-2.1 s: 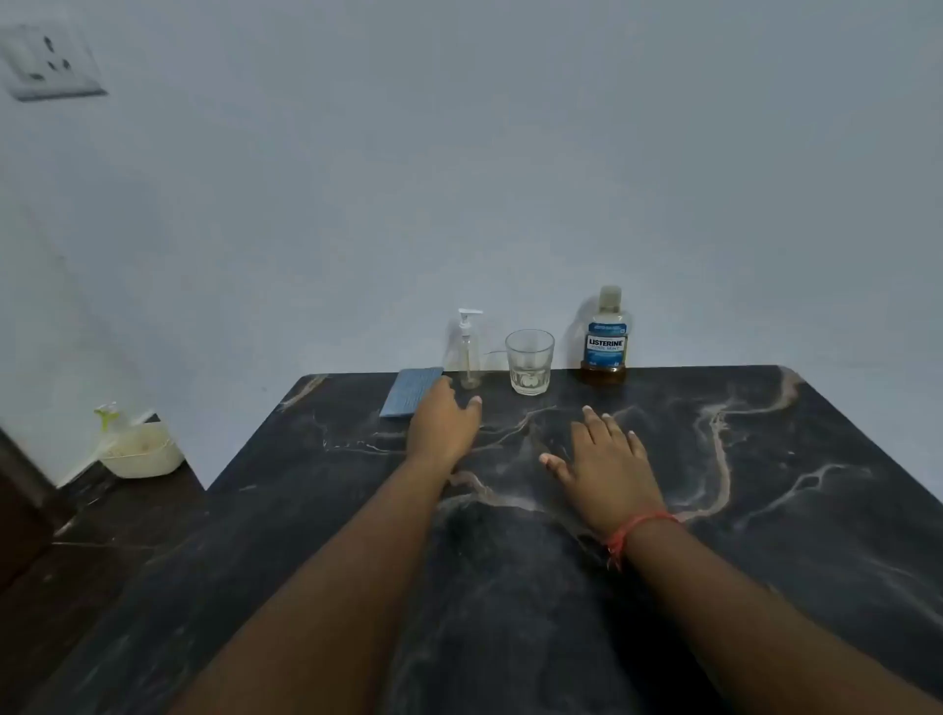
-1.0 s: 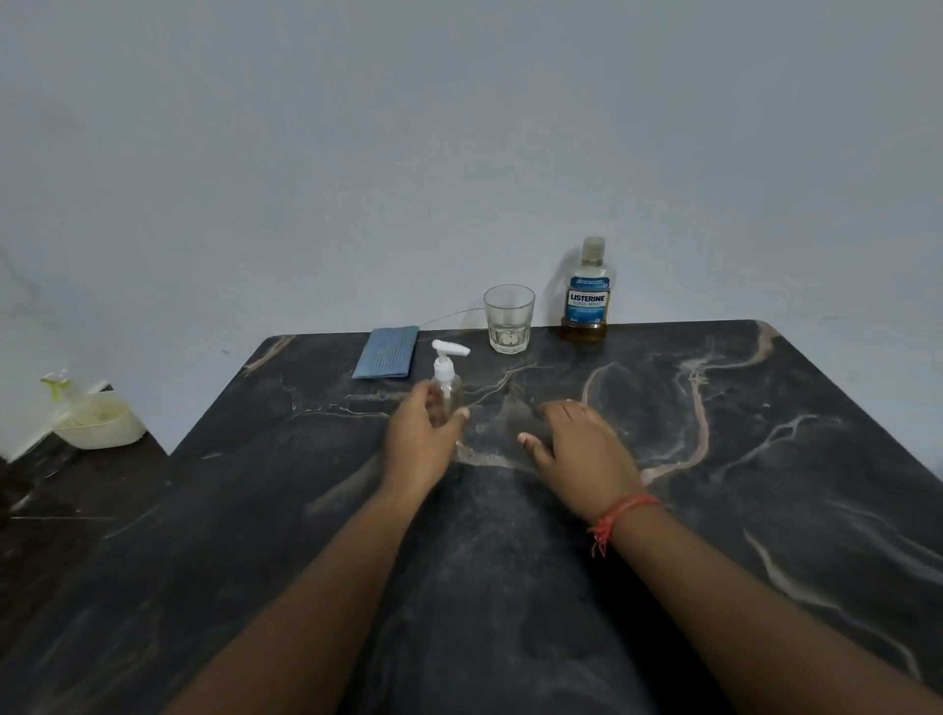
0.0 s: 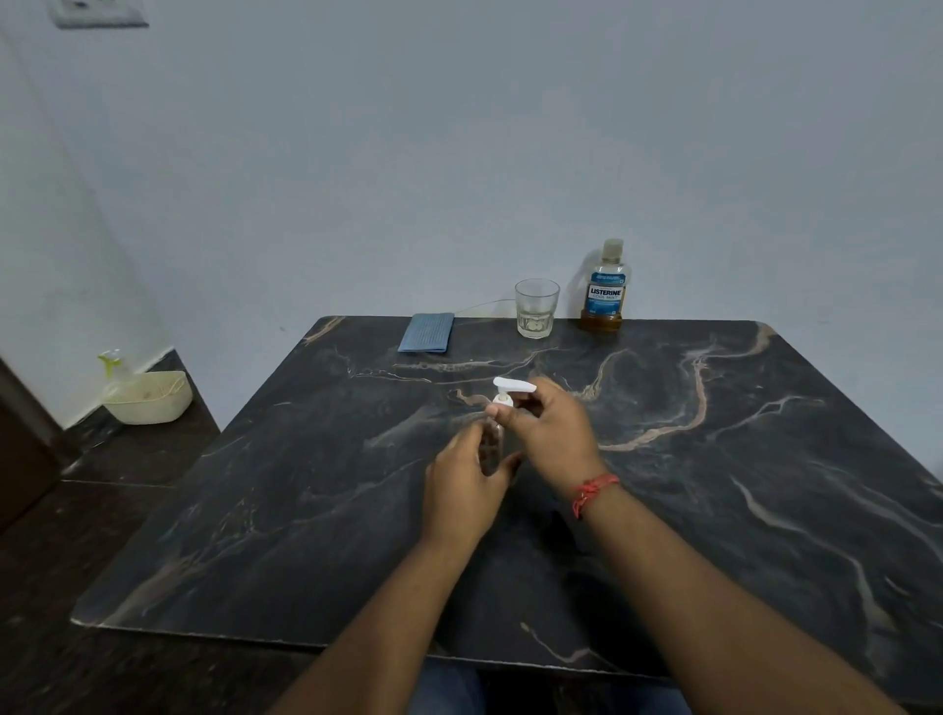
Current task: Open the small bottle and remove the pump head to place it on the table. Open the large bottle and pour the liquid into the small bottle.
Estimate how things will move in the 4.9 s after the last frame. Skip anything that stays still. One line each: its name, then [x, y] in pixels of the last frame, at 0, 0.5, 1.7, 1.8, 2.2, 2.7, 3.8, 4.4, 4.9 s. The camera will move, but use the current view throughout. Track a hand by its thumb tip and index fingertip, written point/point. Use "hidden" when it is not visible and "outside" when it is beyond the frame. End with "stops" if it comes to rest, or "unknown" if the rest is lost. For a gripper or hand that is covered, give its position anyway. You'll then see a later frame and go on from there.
small clear plastic bottle: [492, 442] [497, 448] [496, 448] [496, 448] [498, 442] [462, 408] [413, 343] stops
white pump head with tube: [504, 395] [504, 399] [504, 399] [504, 400] [527, 358] [547, 368] [461, 363] stops
left hand: [520, 457]/[500, 437] [518, 456]/[497, 435] [521, 456]/[499, 431] [519, 455]/[499, 429] [522, 453]/[501, 435] [480, 422]/[464, 407] [425, 360]/[402, 341] [435, 385]/[420, 369] [544, 394]/[521, 349]
right hand: [488, 406]/[498, 392] [493, 419]/[498, 399] [496, 420]/[502, 377] [486, 417]/[494, 383] [517, 371]/[512, 350] [542, 368]/[553, 376] [456, 360]/[471, 371] [488, 372]/[510, 369] [592, 370]/[618, 363]

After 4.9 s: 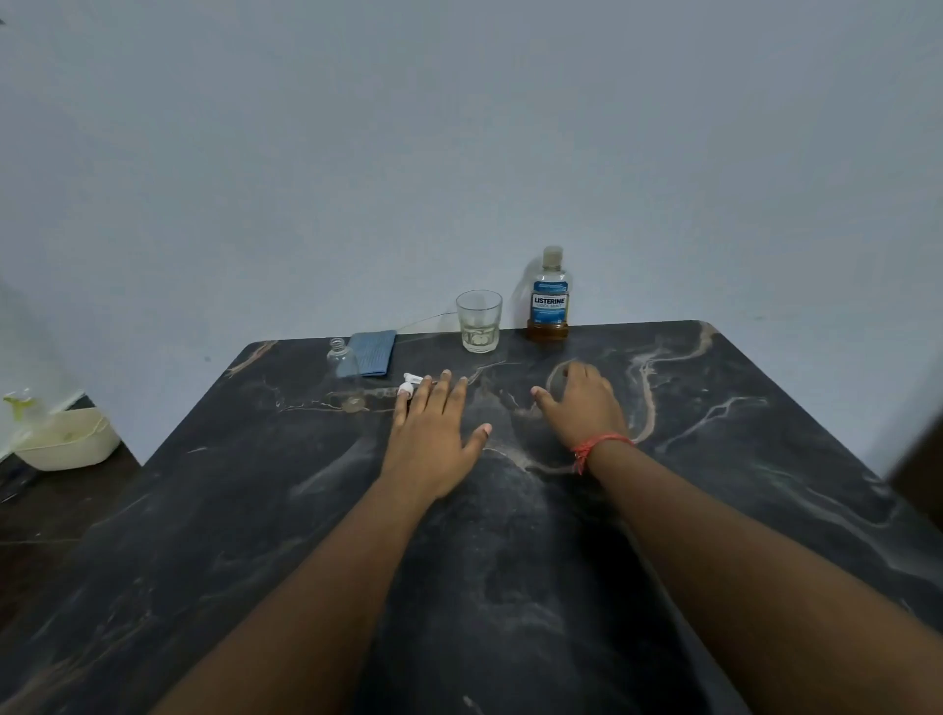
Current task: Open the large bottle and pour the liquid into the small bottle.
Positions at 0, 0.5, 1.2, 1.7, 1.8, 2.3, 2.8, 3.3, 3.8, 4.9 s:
Listerine mouthwash bottle: [550, 301] [550, 301] [555, 336] [546, 445] [538, 451] [528, 453] [530, 456] [529, 454] [528, 453] [536, 449]
translucent white bottle cap: [553, 258] [553, 258] [557, 286] [548, 379] [540, 385] [529, 389] [531, 392] [532, 393] [529, 391] [598, 367]
left hand: [486, 419]/[460, 371] [507, 407]/[488, 379] [506, 420]/[486, 393] [496, 500]/[475, 462] [496, 502]/[474, 459] [531, 450]/[503, 404] [531, 441]/[512, 387] [529, 440]/[502, 385] [528, 439]/[500, 385] [535, 433]/[518, 386]
right hand: [537, 387]/[564, 377] [542, 320]/[575, 304] [550, 354]/[555, 328] [544, 473]/[540, 424] [537, 481]/[532, 431] [565, 422]/[563, 383] [505, 390]/[530, 381] [523, 399]/[496, 373] [519, 388]/[509, 350] [591, 363]/[577, 337]

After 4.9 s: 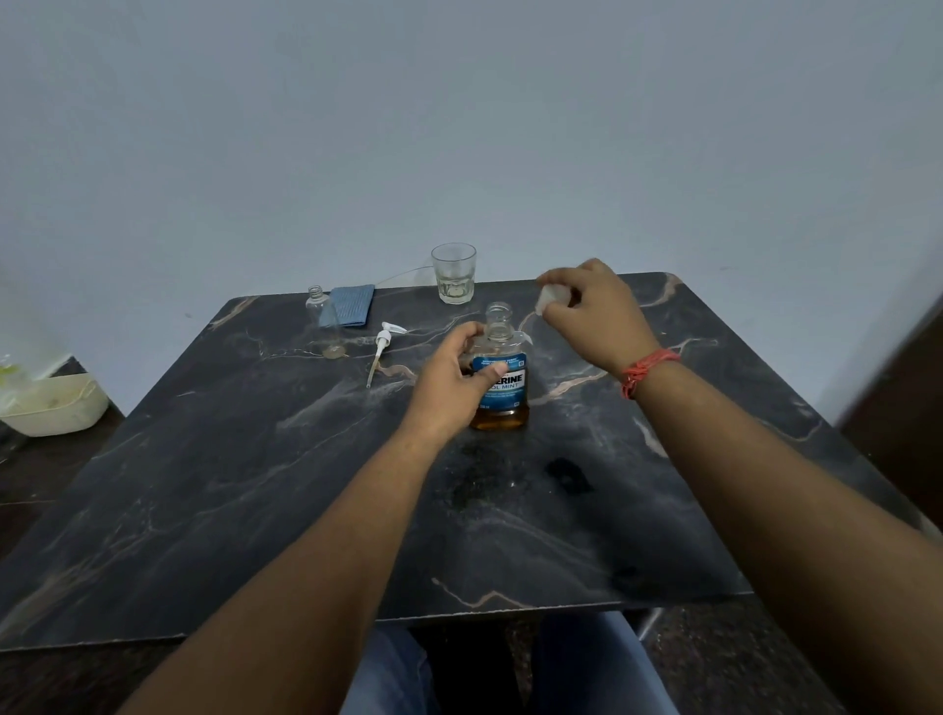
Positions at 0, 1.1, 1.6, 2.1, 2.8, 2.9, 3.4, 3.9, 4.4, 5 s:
small clear plastic bottle: [324, 321] [324, 321] [324, 321] [324, 321] [324, 321] [324, 321] [330, 321] [338, 372] [420, 383] [425, 383]
Listerine mouthwash bottle: [500, 377] [554, 336] [552, 336] [552, 336] [552, 336] [552, 336] [552, 336] [552, 336] [552, 336] [538, 341]
translucent white bottle cap: [553, 299] [612, 367] stops
left hand: [498, 364]/[484, 323] [552, 325]/[538, 292] [536, 347]/[511, 303] [464, 389]/[441, 343] [338, 384]/[304, 349] [337, 370]/[300, 338] [340, 331]/[321, 312] [353, 383]/[337, 365] [438, 399]/[423, 376] [438, 403]/[419, 371]
right hand: [547, 296]/[536, 275] [615, 375]/[609, 357] [612, 378]/[611, 351] [596, 381]/[610, 352] [433, 410]/[453, 370] [427, 408]/[447, 367] [412, 388]/[430, 352] [428, 403]/[445, 374] [554, 374]/[581, 357] [534, 361]/[538, 335]

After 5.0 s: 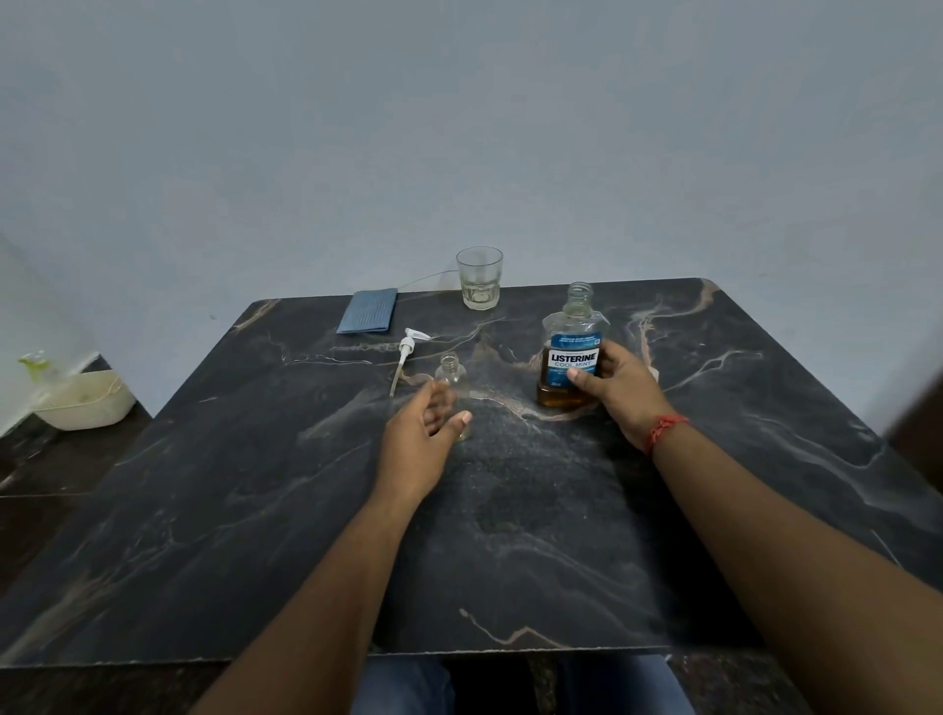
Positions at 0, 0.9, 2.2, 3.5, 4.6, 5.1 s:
Listerine mouthwash bottle: [572, 354] [522, 372] [522, 352] [521, 341] stops
right hand: [567, 375]/[571, 346] [537, 389]/[527, 340] [546, 361]/[520, 317] [548, 344]/[516, 302] stops

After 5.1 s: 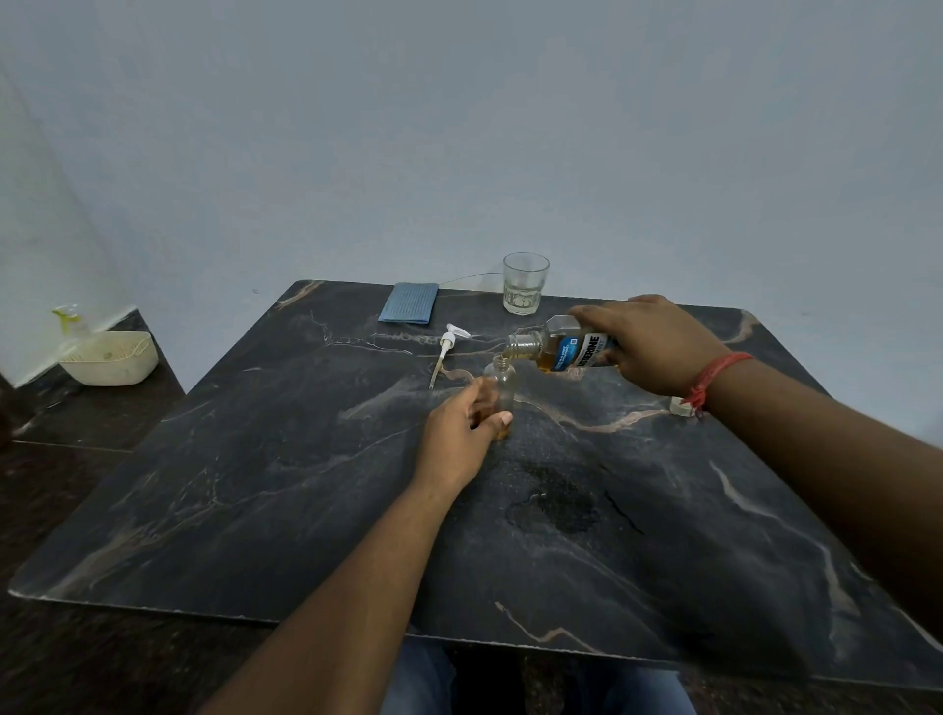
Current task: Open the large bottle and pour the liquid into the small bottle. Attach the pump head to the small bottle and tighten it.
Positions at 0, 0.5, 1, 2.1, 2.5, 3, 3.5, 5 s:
small clear plastic bottle: [498, 398] [499, 398] [498, 397] [497, 398] [496, 397] [491, 396] [390, 392] [396, 392]
white pump head with tube: [446, 341] [446, 341] [446, 341] [446, 341] [446, 341] [446, 341] [446, 341] [448, 321]
Listerine mouthwash bottle: [575, 345] [575, 345] [574, 344] [611, 382] stops
left hand: [504, 418]/[492, 376] [505, 417]/[504, 382] [505, 417]/[498, 376] [503, 415]/[488, 374] [502, 416]/[485, 373] [496, 417]/[485, 375] [394, 414]/[387, 377] [406, 414]/[396, 387]
right hand: [599, 349]/[572, 303] [598, 348]/[571, 303] [599, 345]/[571, 300] [605, 402]/[612, 361] [607, 405]/[608, 370] [602, 415]/[613, 413] [479, 406]/[489, 400] [438, 325]/[439, 332]

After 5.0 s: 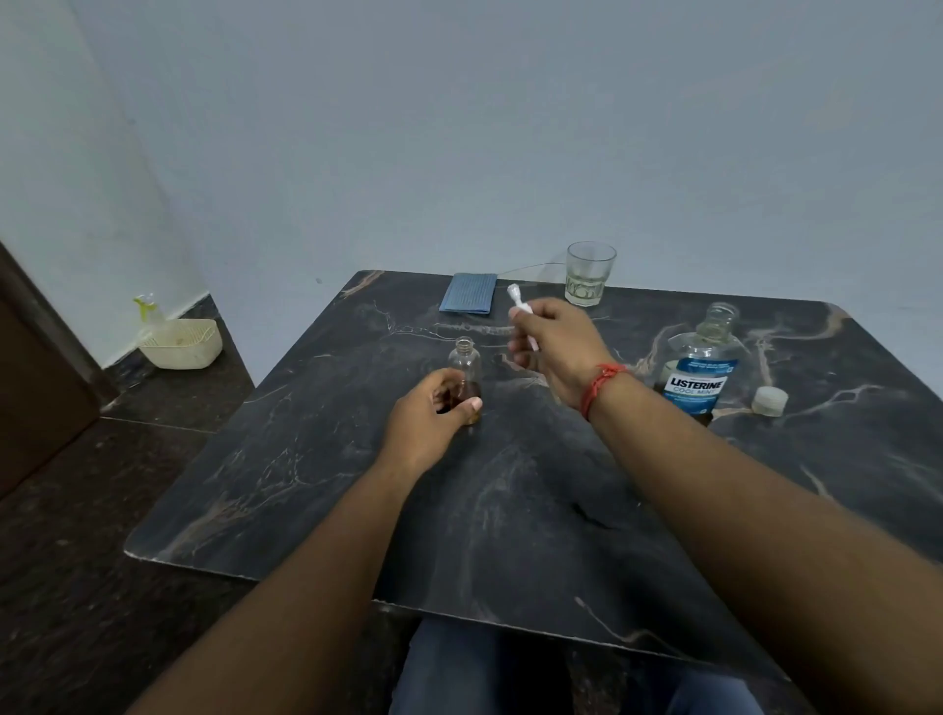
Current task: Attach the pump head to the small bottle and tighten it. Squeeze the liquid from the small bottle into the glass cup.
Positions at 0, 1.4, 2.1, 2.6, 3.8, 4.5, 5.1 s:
small clear plastic bottle: [466, 382] [498, 388] [497, 390] [497, 388] [490, 387] [479, 381] [481, 375]
white pump head with tube: [523, 311] [499, 337] [498, 340] [498, 337] [492, 334] [483, 329] [480, 330]
left hand: [476, 404]/[466, 377] [510, 407]/[502, 381] [510, 408]/[509, 383] [509, 407]/[506, 382] [497, 403]/[497, 379] [483, 397]/[486, 367] [486, 400]/[455, 363]
right hand: [513, 314]/[513, 322] [485, 352]/[499, 344] [485, 353]/[499, 332] [494, 348]/[486, 331] [484, 346]/[483, 328] [474, 340]/[473, 332] [540, 400]/[564, 365]

